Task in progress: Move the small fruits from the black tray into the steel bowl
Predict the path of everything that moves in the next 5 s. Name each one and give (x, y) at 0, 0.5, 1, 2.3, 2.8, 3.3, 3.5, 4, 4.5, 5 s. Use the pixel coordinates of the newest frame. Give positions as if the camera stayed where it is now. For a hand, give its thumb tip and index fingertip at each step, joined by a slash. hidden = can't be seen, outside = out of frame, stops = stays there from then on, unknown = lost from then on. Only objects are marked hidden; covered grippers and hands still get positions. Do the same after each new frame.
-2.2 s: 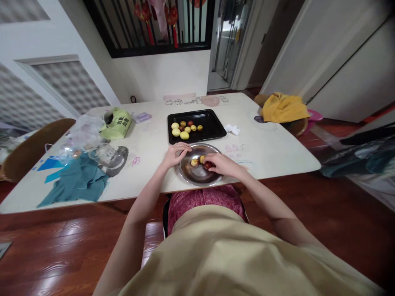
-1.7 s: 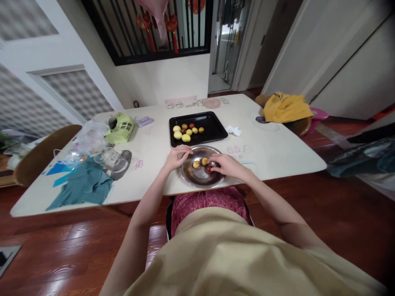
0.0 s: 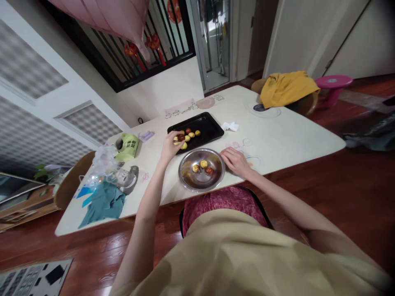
small dark red fruit: (180, 137) (195, 175) stops
small yellow-green fruit: (197, 132) (197, 132) (197, 132) (197, 132) (198, 133) (199, 137) (198, 138) (202, 171) (203, 174) (202, 175)
left hand: (184, 141)/(184, 136) (198, 179)/(199, 173) (198, 181)/(198, 175) (171, 170)/(178, 167) (175, 173)/(185, 170) (177, 173)/(187, 171) (178, 173)/(188, 171) stops
right hand: (222, 156)/(218, 160) (222, 156)/(218, 160) (221, 156)/(218, 160) (206, 137)/(203, 136) (199, 134)/(196, 133) (200, 139)/(196, 137) (199, 142)/(195, 138) (204, 174)/(198, 172) (205, 177)/(198, 176) (211, 161)/(210, 162)

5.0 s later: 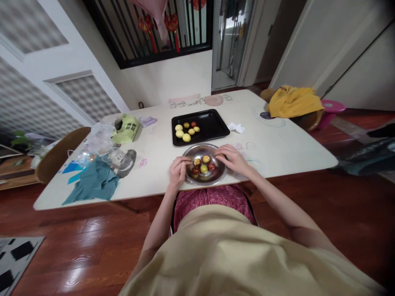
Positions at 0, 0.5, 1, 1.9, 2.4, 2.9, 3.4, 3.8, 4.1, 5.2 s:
small yellow fruit: (191, 132) (191, 132) (191, 131) (208, 154) (213, 157) stops
small yellow fruit: (197, 129) (197, 129) (197, 129) (197, 129) (197, 129) (197, 129) (197, 129) (197, 129) (196, 129) (210, 169)
left hand: (184, 164)/(192, 165) (188, 136)/(190, 134) (192, 133)/(193, 129) (209, 158)/(211, 150) (204, 167)/(203, 161) (200, 168)/(202, 162) (196, 163)/(198, 158) (190, 137)/(193, 131) (196, 131)/(199, 128) (211, 173)/(212, 166)
right hand: (217, 157)/(214, 158) (225, 155)/(218, 155) (225, 155)/(218, 154) (212, 161)/(212, 155) (211, 160)/(209, 156) (211, 161)/(205, 158) (218, 157)/(214, 155) (225, 159)/(217, 157) stops

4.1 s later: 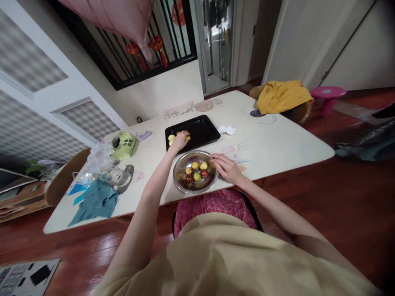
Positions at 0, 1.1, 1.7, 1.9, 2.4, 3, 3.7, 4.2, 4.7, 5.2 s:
small yellow fruit: (188, 137) (201, 176) (205, 178) (205, 178) (202, 177) stops
small yellow-brown fruit: (179, 134) (179, 134) (179, 134) (179, 134) (179, 134) (179, 134) (180, 133) (182, 133) (192, 152) (193, 181)
left hand: (187, 139)/(191, 136) (203, 179)/(203, 172) (206, 184)/(208, 175) (205, 184)/(208, 175) (200, 182)/(203, 174) (184, 148)/(186, 144) (181, 138)/(182, 135) (183, 137)/(185, 134) (196, 157)/(196, 151) (195, 186)/(196, 179)
right hand: (215, 164)/(208, 163) (215, 163)/(209, 164) (215, 163)/(209, 164) (215, 163)/(209, 164) (215, 163)/(209, 164) (215, 163)/(210, 164) (215, 163)/(209, 164) (215, 163)/(209, 164) (215, 164)/(209, 164) (210, 187)/(208, 181)

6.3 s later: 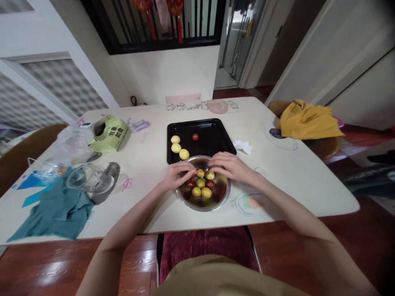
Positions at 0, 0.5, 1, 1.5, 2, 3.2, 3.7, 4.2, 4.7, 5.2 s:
small red fruit: (196, 137) (195, 137) (199, 153) (213, 188) (213, 190) stops
yellow lemon: (184, 154) (184, 154) (184, 154) (184, 154) (184, 154) (184, 155) (188, 154) (194, 149) (197, 173) (198, 176)
left hand: (195, 173)/(197, 177) (189, 184)/(197, 186) (189, 185)/(197, 188) (188, 184)/(195, 188) (190, 184)/(194, 189) (188, 184)/(195, 188) (188, 185)/(195, 188) (188, 184)/(195, 188) (187, 186)/(194, 189) (184, 182)/(192, 186)
right hand: (211, 170)/(207, 168) (198, 141)/(191, 137) (202, 156)/(193, 152) (216, 192)/(205, 190) (215, 194)/(206, 194) (191, 154)/(180, 159) (192, 156)/(183, 154) (196, 154)/(190, 151) (199, 173)/(193, 178) (201, 178)/(193, 178)

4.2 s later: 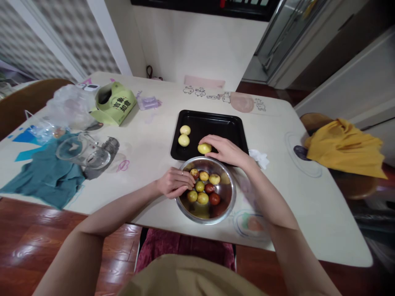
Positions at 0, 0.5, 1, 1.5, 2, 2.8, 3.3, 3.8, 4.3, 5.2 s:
yellow lemon: (204, 148) (200, 177) (200, 180) (201, 179) (202, 184) stops
yellow lemon: (183, 141) (183, 141) (183, 141) (183, 141) (184, 141) (201, 162) (211, 180) (212, 192) (213, 190) (214, 189)
left hand: (188, 188)/(194, 193) (186, 189)/(193, 193) (184, 184)/(191, 190) (178, 154)/(187, 149) (186, 145)/(185, 135) (204, 171)/(205, 152) (206, 189)/(211, 167) (203, 174)/(211, 174) (200, 169)/(208, 171) (186, 135)/(189, 124)
right hand: (204, 154)/(198, 148) (203, 177)/(194, 180) (203, 182)/(194, 180) (206, 180)/(196, 175) (214, 181)/(204, 173) (218, 168)/(202, 161) (219, 183)/(208, 177) (217, 193)/(208, 190) (216, 194)/(209, 187) (222, 191)/(213, 184)

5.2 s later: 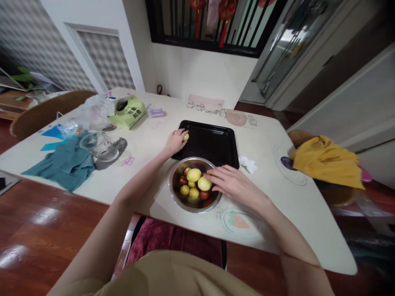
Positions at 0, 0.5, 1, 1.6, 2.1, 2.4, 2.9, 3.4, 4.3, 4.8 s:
steel bowl: (196, 184) (196, 184) (196, 184) (196, 184) (196, 184) (196, 184) (196, 184) (196, 184) (196, 183) (217, 148)
yellow lemon: (185, 136) (187, 137) (189, 168) (191, 188) stops
left hand: (185, 141)/(189, 132) (191, 143)/(190, 133) (192, 181)/(197, 165) (192, 196)/(200, 187) (192, 199)/(201, 187) (191, 201)/(202, 186) (186, 163)/(191, 162) (186, 162)/(190, 163) (185, 161)/(190, 160) (183, 159)/(189, 149)
right hand: (211, 185)/(204, 179) (211, 182)/(205, 178) (214, 180)/(204, 176) (214, 178)/(205, 175) (214, 179)/(205, 176) (215, 179)/(204, 176) (216, 176)/(205, 173) (214, 169)/(211, 167) (209, 173)/(213, 180) (229, 153)/(234, 159)

